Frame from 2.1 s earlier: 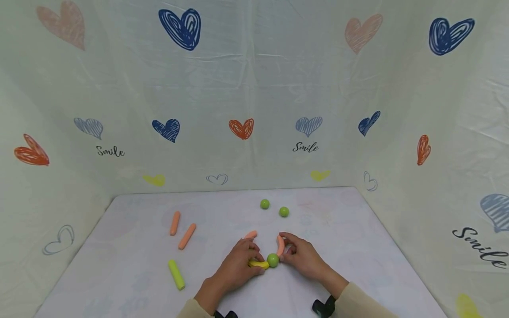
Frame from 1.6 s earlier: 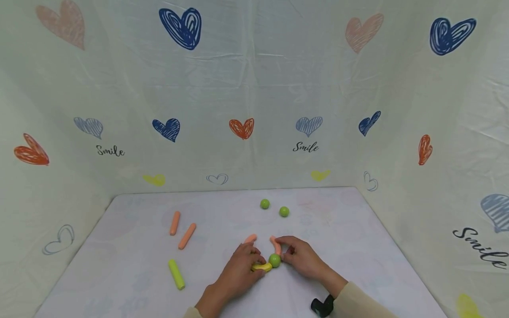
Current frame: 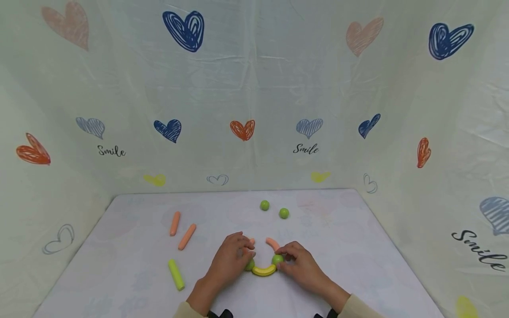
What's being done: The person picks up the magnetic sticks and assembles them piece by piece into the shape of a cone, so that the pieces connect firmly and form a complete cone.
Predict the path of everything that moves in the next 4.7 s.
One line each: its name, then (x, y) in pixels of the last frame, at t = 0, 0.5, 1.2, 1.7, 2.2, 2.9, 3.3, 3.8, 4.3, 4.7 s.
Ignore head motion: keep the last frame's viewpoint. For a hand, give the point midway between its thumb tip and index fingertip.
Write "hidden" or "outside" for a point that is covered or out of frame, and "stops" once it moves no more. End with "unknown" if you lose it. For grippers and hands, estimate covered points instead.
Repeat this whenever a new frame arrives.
green magnetic ball: (265, 206) (265, 206) (265, 206) (266, 206) (266, 205) (262, 204) (256, 204) (253, 214) (259, 228) (262, 234)
left hand: (252, 255) (249, 222) (259, 201) (262, 202) (265, 206) (260, 205) (254, 206) (254, 215) (259, 230) (261, 237)
right hand: (273, 262) (275, 261) (274, 262) (274, 257) (269, 248) stops

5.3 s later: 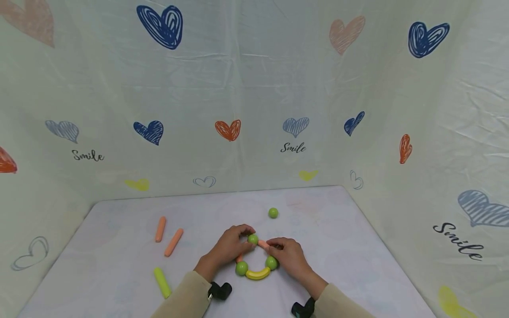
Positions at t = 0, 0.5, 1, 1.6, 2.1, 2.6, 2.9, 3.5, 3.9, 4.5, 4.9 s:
green magnetic ball: (253, 239) (252, 240) (251, 240) (247, 241) (242, 244) (239, 247) stops
left hand: (252, 242) (251, 243) (250, 244) (246, 244) (241, 247) (239, 251) (237, 250) (208, 239) (172, 235) (170, 242) (175, 244)
right hand: (263, 249) (262, 252) (260, 259) (263, 263) (266, 257) stops

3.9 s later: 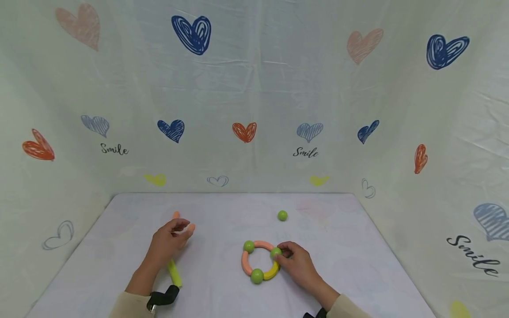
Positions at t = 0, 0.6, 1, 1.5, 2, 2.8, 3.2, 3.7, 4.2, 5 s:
straight pink magnetic stick: (190, 231) (187, 235) (193, 237) (194, 237) (191, 231) (213, 228) (232, 231) (245, 231) (249, 234) (249, 233)
left hand: (186, 229) (183, 236) (188, 238) (190, 238) (187, 232) (209, 230) (229, 233) (243, 234) (247, 238) (248, 244)

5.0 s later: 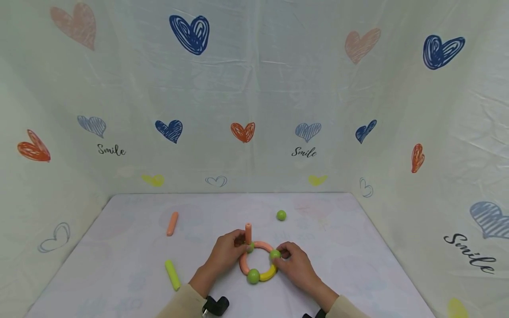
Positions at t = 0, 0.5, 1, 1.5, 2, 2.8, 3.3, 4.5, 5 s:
ring assembly of curved magnetic sticks and balls: (258, 261) (259, 259) (258, 257) (254, 255) stops
green magnetic ball: (249, 247) (255, 242) (256, 240) (257, 238) stops
straight pink magnetic stick: (248, 233) (255, 227) (257, 225) (260, 224) stops
left hand: (247, 244) (251, 238) (247, 241) (239, 256) (235, 252) (233, 249) (191, 220) (171, 225) (174, 229)
right hand: (271, 259) (269, 262) (268, 263) (264, 266) stops

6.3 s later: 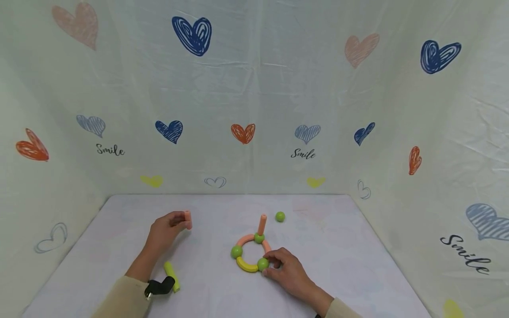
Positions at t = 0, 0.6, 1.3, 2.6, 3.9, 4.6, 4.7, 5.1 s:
green magnetic ball: (258, 238) (258, 238) (258, 238) (238, 241) (240, 240) (244, 235) stops
straight pink magnetic stick: (262, 224) (262, 224) (262, 224) (267, 238) (268, 241) (262, 245) stops
straight pink magnetic stick: (188, 220) (213, 228) (236, 237) (238, 228) (241, 227) (245, 221) stops
left hand: (183, 221) (209, 230) (234, 239) (232, 242) (238, 255) (227, 251) (224, 251) (193, 248)
right hand: (260, 268) (260, 268) (260, 268) (252, 277) (260, 256) (256, 259) stops

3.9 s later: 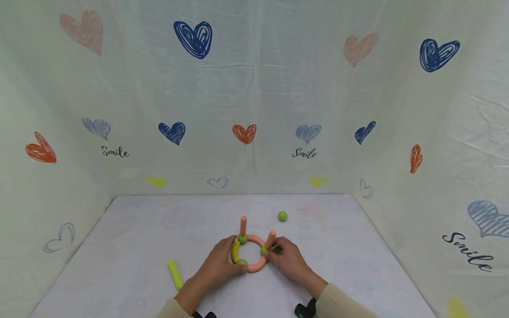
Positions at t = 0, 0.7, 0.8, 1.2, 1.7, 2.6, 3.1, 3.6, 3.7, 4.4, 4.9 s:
straight lime-green magnetic stick: (176, 275) (176, 275) (176, 275) (176, 275) (176, 273) (182, 258) (183, 257) (179, 246) (179, 247) (208, 243) (228, 240)
left hand: (241, 254) (229, 250) (226, 250) (196, 247) (166, 263) (176, 265) (178, 261) (174, 249) (174, 250) (204, 246) (224, 243)

